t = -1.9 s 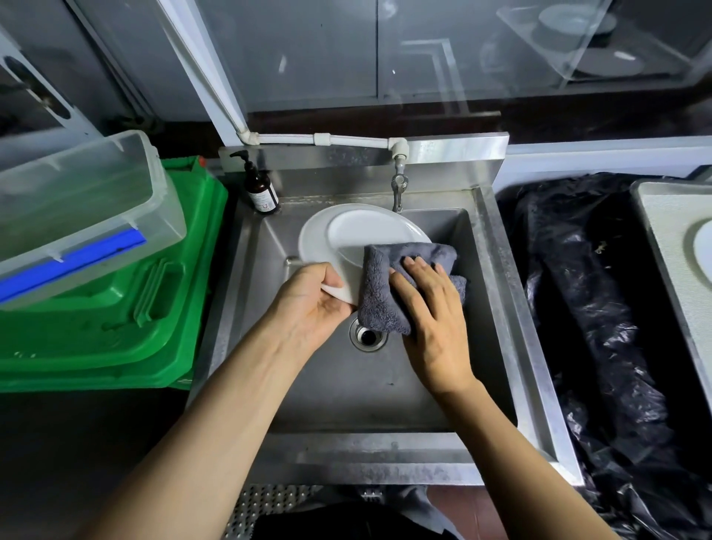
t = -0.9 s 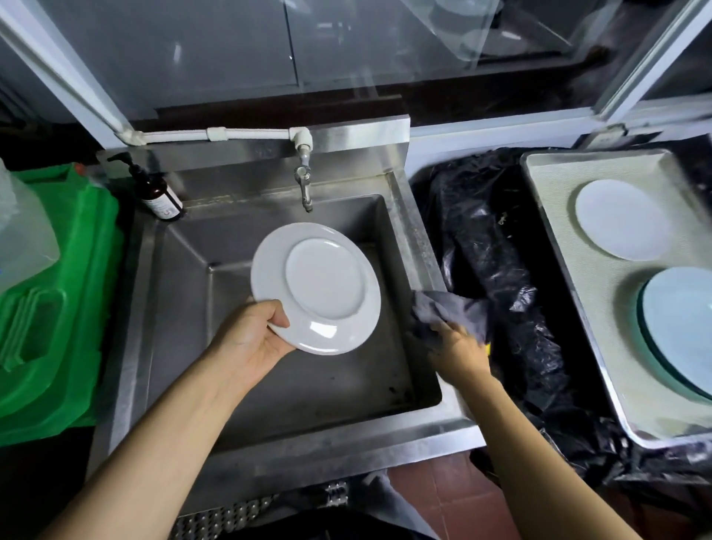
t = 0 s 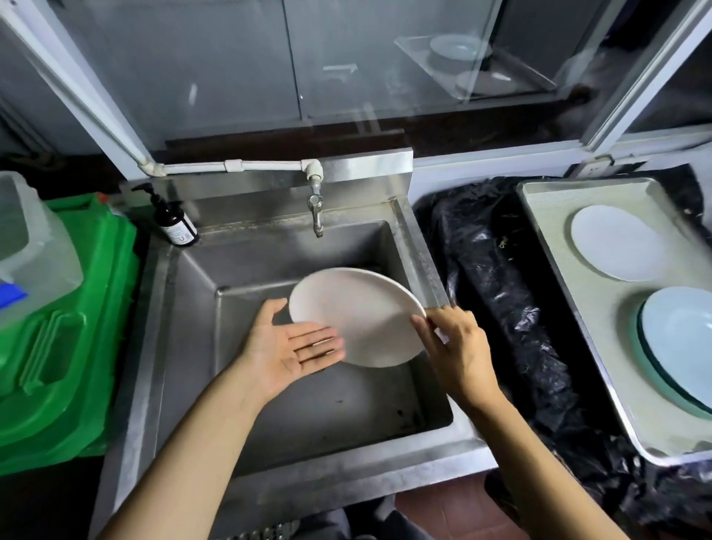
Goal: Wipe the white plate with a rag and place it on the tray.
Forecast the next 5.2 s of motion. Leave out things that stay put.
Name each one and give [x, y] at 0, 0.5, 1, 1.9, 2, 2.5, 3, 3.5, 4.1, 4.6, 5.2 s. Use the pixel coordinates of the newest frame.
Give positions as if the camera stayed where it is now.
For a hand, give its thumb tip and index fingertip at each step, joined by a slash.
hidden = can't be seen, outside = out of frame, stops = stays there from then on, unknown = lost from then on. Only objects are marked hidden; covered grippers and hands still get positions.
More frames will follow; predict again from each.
white plate: [358, 316] [392, 305] [475, 293] [609, 263] [607, 259] [597, 251] [598, 251] [607, 243] stops
left hand: [295, 305]/[327, 332] [316, 312]/[323, 302] [429, 284]/[432, 274] [595, 256]/[595, 244] [591, 254]/[593, 242] [579, 250]/[594, 237] [590, 251]/[592, 242] [598, 242]/[609, 235] [508, 270]/[527, 259] [352, 324]/[368, 315] [295, 350]/[304, 339]
right hand: [417, 314]/[422, 334] [455, 309]/[444, 331] [561, 295]/[557, 297] [699, 271]/[688, 262] [696, 265]/[686, 259] [681, 250]/[666, 251] [676, 249]/[666, 256] [661, 247]/[651, 236] [581, 252]/[569, 241] [433, 298]/[422, 290] [365, 331]/[358, 323]

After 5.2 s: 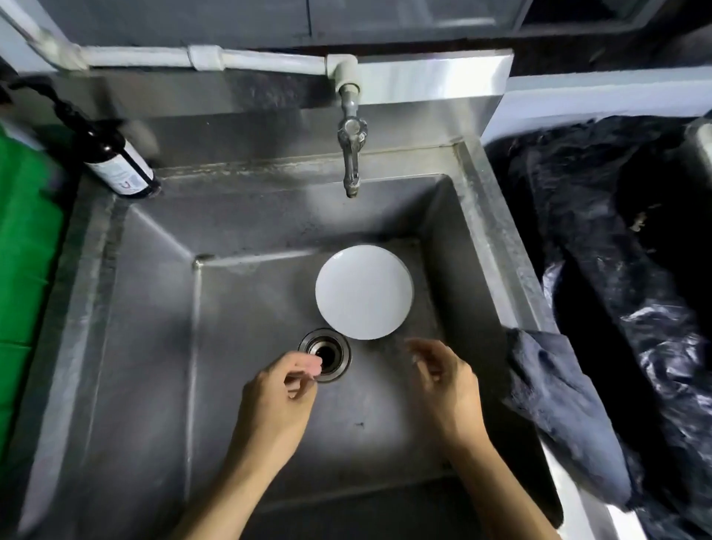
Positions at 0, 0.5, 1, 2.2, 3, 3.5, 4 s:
white plate: [364, 292] [364, 292] [364, 294] [322, 392] [295, 378] [308, 385] [361, 399]
left hand: [307, 381]/[324, 369] [325, 317]/[326, 299] [330, 317]/[337, 301] [271, 419]/[269, 416] [270, 430]/[277, 396] [284, 447]/[293, 393] [323, 473]/[339, 404]
right hand: [418, 356]/[408, 342] [421, 301]/[420, 287] [408, 300]/[410, 288] [368, 358]/[376, 355] [359, 370]/[360, 359] [401, 400]/[406, 367] [539, 448]/[545, 360]

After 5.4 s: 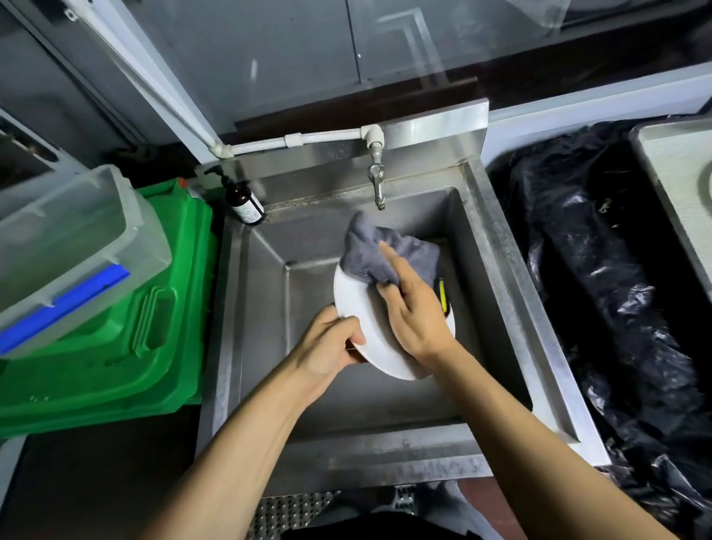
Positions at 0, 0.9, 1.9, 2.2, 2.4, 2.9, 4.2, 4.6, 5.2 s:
white plate: [389, 317] [360, 293] [362, 295] [367, 311] [364, 302] [364, 310] [348, 311] [344, 307] [346, 305]
gray rag: [389, 258] [349, 280] [402, 261] [363, 258] [393, 246] [386, 259] [366, 277] [351, 284] [401, 306]
left hand: [360, 340]/[369, 325] [344, 330]/[357, 311] [326, 327]/[335, 307] [339, 338]/[352, 317] [338, 338]/[343, 322] [342, 345]/[349, 330] [330, 347]/[343, 322] [324, 341]/[336, 319] [309, 333]/[317, 317]
right hand: [385, 281]/[382, 245] [359, 296]/[342, 303] [409, 275]/[407, 247] [354, 280]/[347, 241] [393, 264]/[398, 232] [384, 280]/[390, 250] [364, 301]/[364, 270] [355, 309]/[341, 291] [418, 318]/[400, 293]

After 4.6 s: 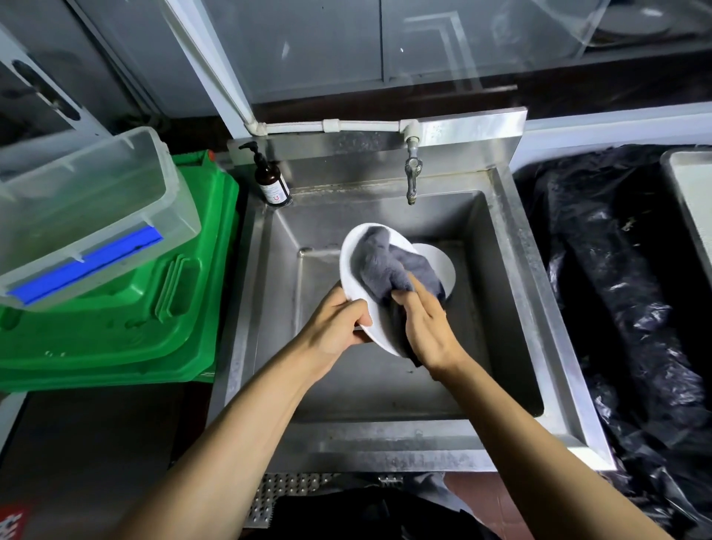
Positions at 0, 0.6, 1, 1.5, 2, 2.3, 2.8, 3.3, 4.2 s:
white plate: [387, 291] [388, 289] [407, 308] [380, 279] [369, 275] [395, 292] [396, 276] [398, 275] [384, 298]
gray rag: [389, 271] [435, 297] [398, 244] [392, 281] [416, 268] [447, 317] [441, 337] [440, 343] [401, 234]
left hand: [366, 321]/[377, 302] [348, 312]/[358, 298] [370, 323]/[375, 313] [337, 300]/[353, 285] [341, 255]/[353, 277] [333, 297]/[333, 301] [353, 311]/[360, 274] [366, 309]/[375, 270] [359, 323]/[383, 285]
right hand: [396, 294]/[379, 276] [454, 309]/[436, 285] [410, 257]/[407, 227] [400, 306]/[382, 280] [393, 280]/[406, 292] [442, 271]/[437, 286] [455, 275]/[454, 267] [455, 281]/[450, 278] [413, 251]/[400, 245]

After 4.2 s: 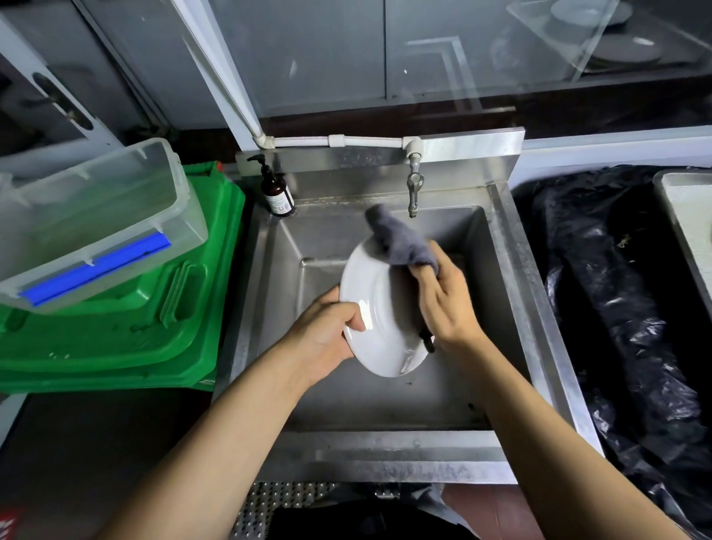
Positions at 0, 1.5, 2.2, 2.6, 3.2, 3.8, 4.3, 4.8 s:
white plate: [386, 306] [377, 261] [379, 285] [388, 300] [392, 304] [394, 306] [391, 288] [361, 259]
gray rag: [403, 245] [394, 288] [423, 265] [383, 236] [412, 237] [377, 250] [421, 232] [369, 282]
left hand: [361, 330]/[385, 293] [360, 287]/[370, 258] [359, 316]/[377, 282] [369, 325]/[392, 291] [367, 330]/[390, 296] [365, 321]/[387, 295] [361, 311]/[383, 275] [345, 278]/[353, 256]
right hand: [415, 262]/[402, 255] [386, 314]/[382, 274] [424, 275]/[412, 259] [390, 251]/[379, 224] [417, 248]/[401, 238] [378, 268]/[367, 237] [424, 238]/[410, 233] [379, 305]/[362, 272]

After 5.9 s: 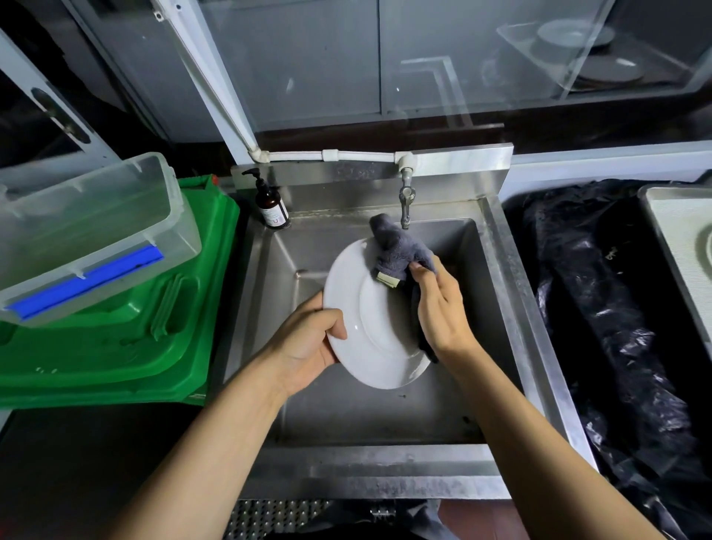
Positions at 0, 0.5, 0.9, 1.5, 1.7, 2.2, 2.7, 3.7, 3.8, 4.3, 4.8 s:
white plate: [380, 313] [414, 327] [444, 325] [457, 323] [440, 326] [446, 317] [531, 313] outside outside outside outside
gray rag: [400, 256] [511, 309] [526, 348] [487, 335] stops
left hand: [342, 336]/[366, 300] [378, 343]/[391, 303] [407, 335]/[420, 306] [407, 326]/[415, 308] [391, 303]/[415, 324] [376, 320]/[373, 316] [452, 310]/[457, 299] outside outside outside outside
right hand: [418, 266]/[400, 261] [520, 316]/[527, 320] [535, 382]/[535, 354] [518, 335]/[511, 316] [500, 331]/[499, 334] [508, 323]/[518, 364] [606, 326]/[602, 332] outside outside outside outside

